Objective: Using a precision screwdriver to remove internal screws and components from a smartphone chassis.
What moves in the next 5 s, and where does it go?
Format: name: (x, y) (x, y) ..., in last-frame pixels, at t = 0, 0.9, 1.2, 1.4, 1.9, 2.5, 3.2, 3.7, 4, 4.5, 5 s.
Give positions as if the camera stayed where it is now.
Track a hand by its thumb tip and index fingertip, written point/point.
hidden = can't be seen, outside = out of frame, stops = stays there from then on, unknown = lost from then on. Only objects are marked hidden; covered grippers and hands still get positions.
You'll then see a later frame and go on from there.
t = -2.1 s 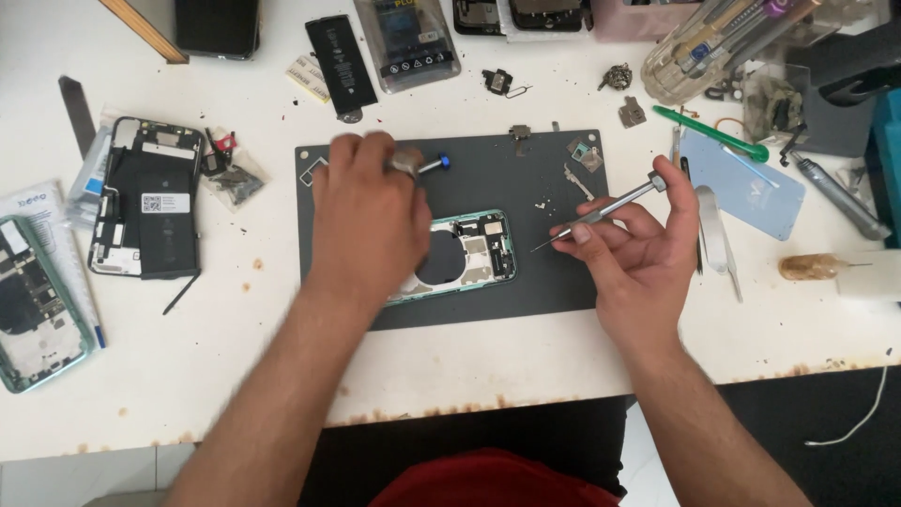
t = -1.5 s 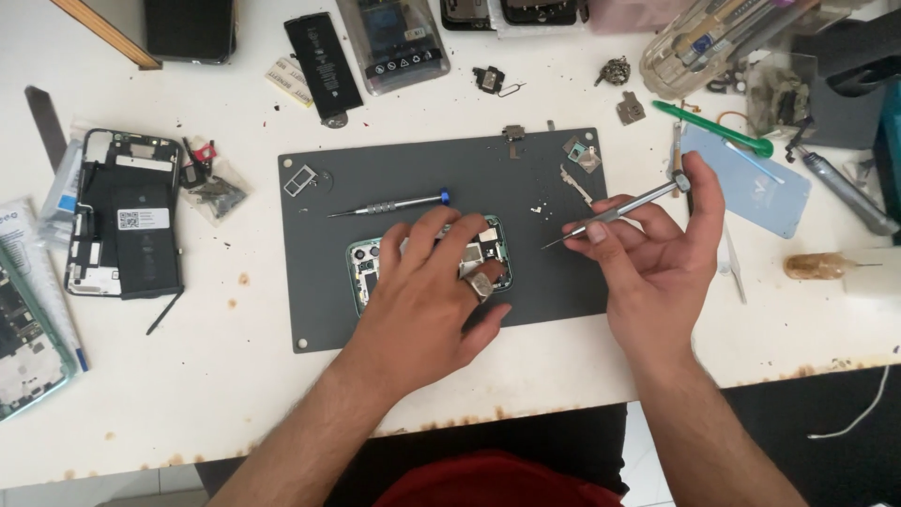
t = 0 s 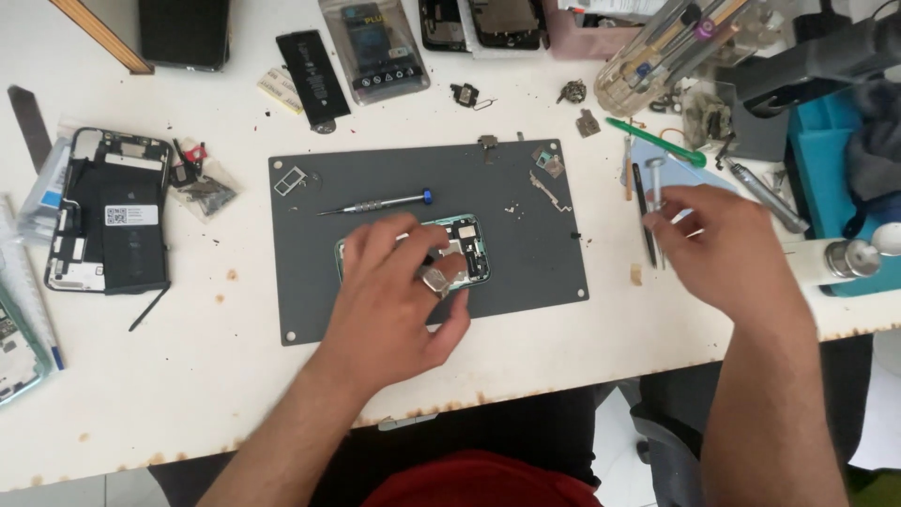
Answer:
silver precision screwdriver: (657, 208) (608, 236) stops
silver tweezers: hidden hidden hidden hidden (597, 261) (549, 306) (543, 310) (544, 308) (538, 318) (528, 305) (618, 283)
left hand: (462, 291)/(456, 271) (433, 302)/(429, 311) (439, 304)/(437, 307) (453, 303)/(453, 282) (482, 296)/(472, 288) (478, 288)/(467, 292) (480, 288)/(469, 288) (479, 287)/(471, 286) (478, 289)/(470, 285) (477, 288)/(471, 286) (473, 290)/(484, 267)
right hand: (651, 219)/(658, 216) (686, 246)/(685, 237) (678, 264)/(684, 245) (673, 259)/(682, 247) (576, 301)/(567, 244) (535, 312)/(523, 295) (526, 309)/(514, 296) (528, 311)/(519, 294) (517, 313)/(508, 302) (524, 315)/(515, 296) (627, 286)/(615, 267)

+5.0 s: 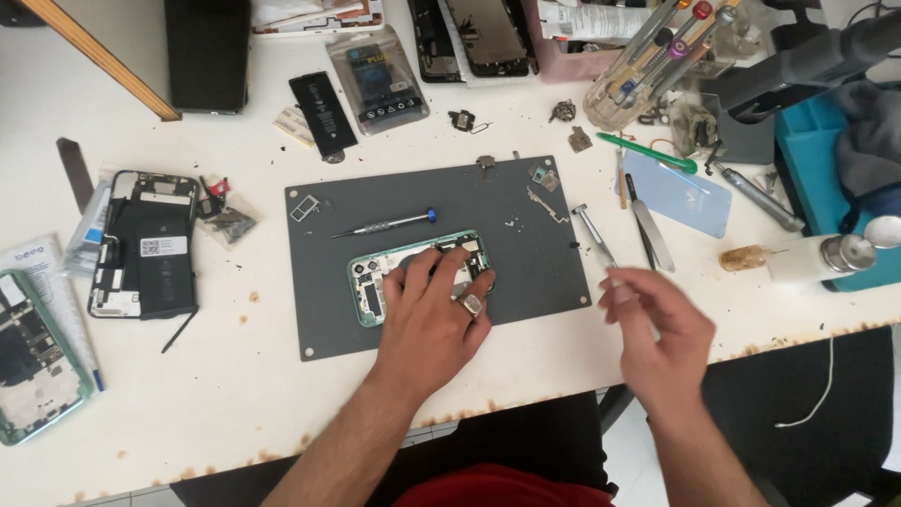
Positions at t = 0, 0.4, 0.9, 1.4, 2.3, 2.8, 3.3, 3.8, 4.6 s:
silver precision screwdriver: (598, 242) (598, 242) (606, 235) (648, 206) (580, 224) (583, 225) (586, 224) (586, 224) (533, 248)
silver tweezers: (614, 286) (644, 237) (637, 247) stops
right hand: (622, 288)/(610, 271) (650, 256)/(649, 237) (606, 251)/(609, 232) (628, 224)/(623, 208) (563, 251)/(604, 189) (565, 251)/(605, 189) (566, 252)/(610, 187) (566, 251)/(607, 189) (518, 274)/(552, 221)

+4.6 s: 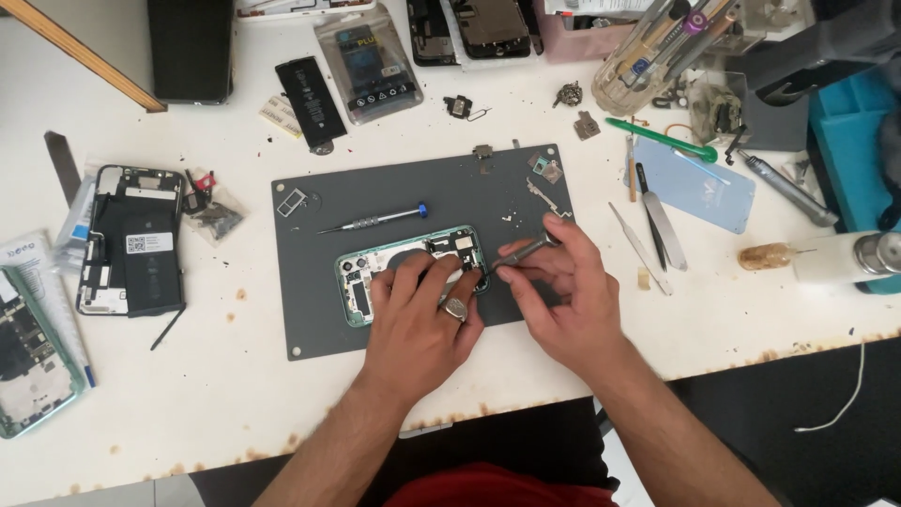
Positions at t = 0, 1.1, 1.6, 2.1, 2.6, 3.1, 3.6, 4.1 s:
silver precision screwdriver: (521, 252) (497, 268) (496, 267) (503, 269) (504, 268) (506, 266) (511, 264) (515, 293)
right hand: (510, 276)/(545, 221) (494, 281)/(510, 238) (495, 280)/(496, 242) (498, 275)/(498, 251) (502, 273)/(502, 249) (501, 275)/(503, 250) (506, 275)/(514, 239) (512, 297)/(489, 272)

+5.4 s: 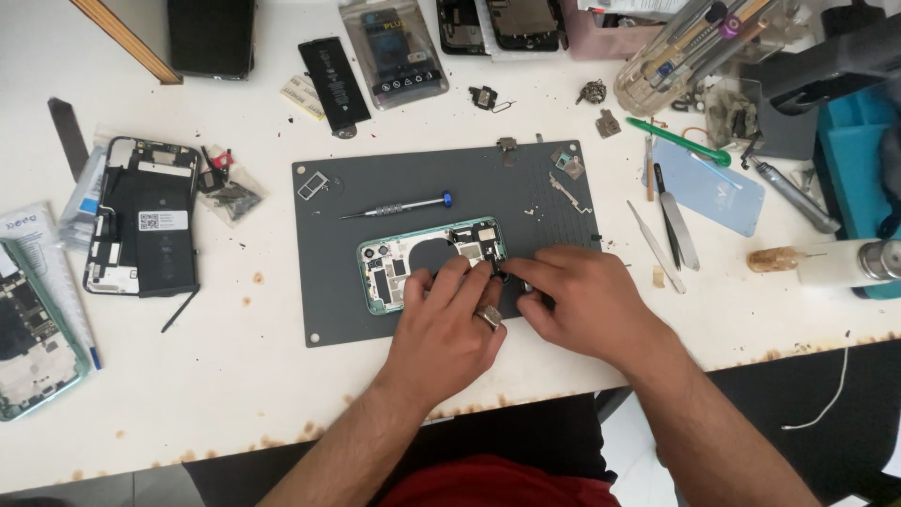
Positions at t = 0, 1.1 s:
silver precision screwdriver: (529, 287) (639, 241)
left hand: (489, 306)/(494, 285) (291, 259)/(309, 257)
right hand: (528, 285)/(507, 267) (631, 241)/(638, 211)

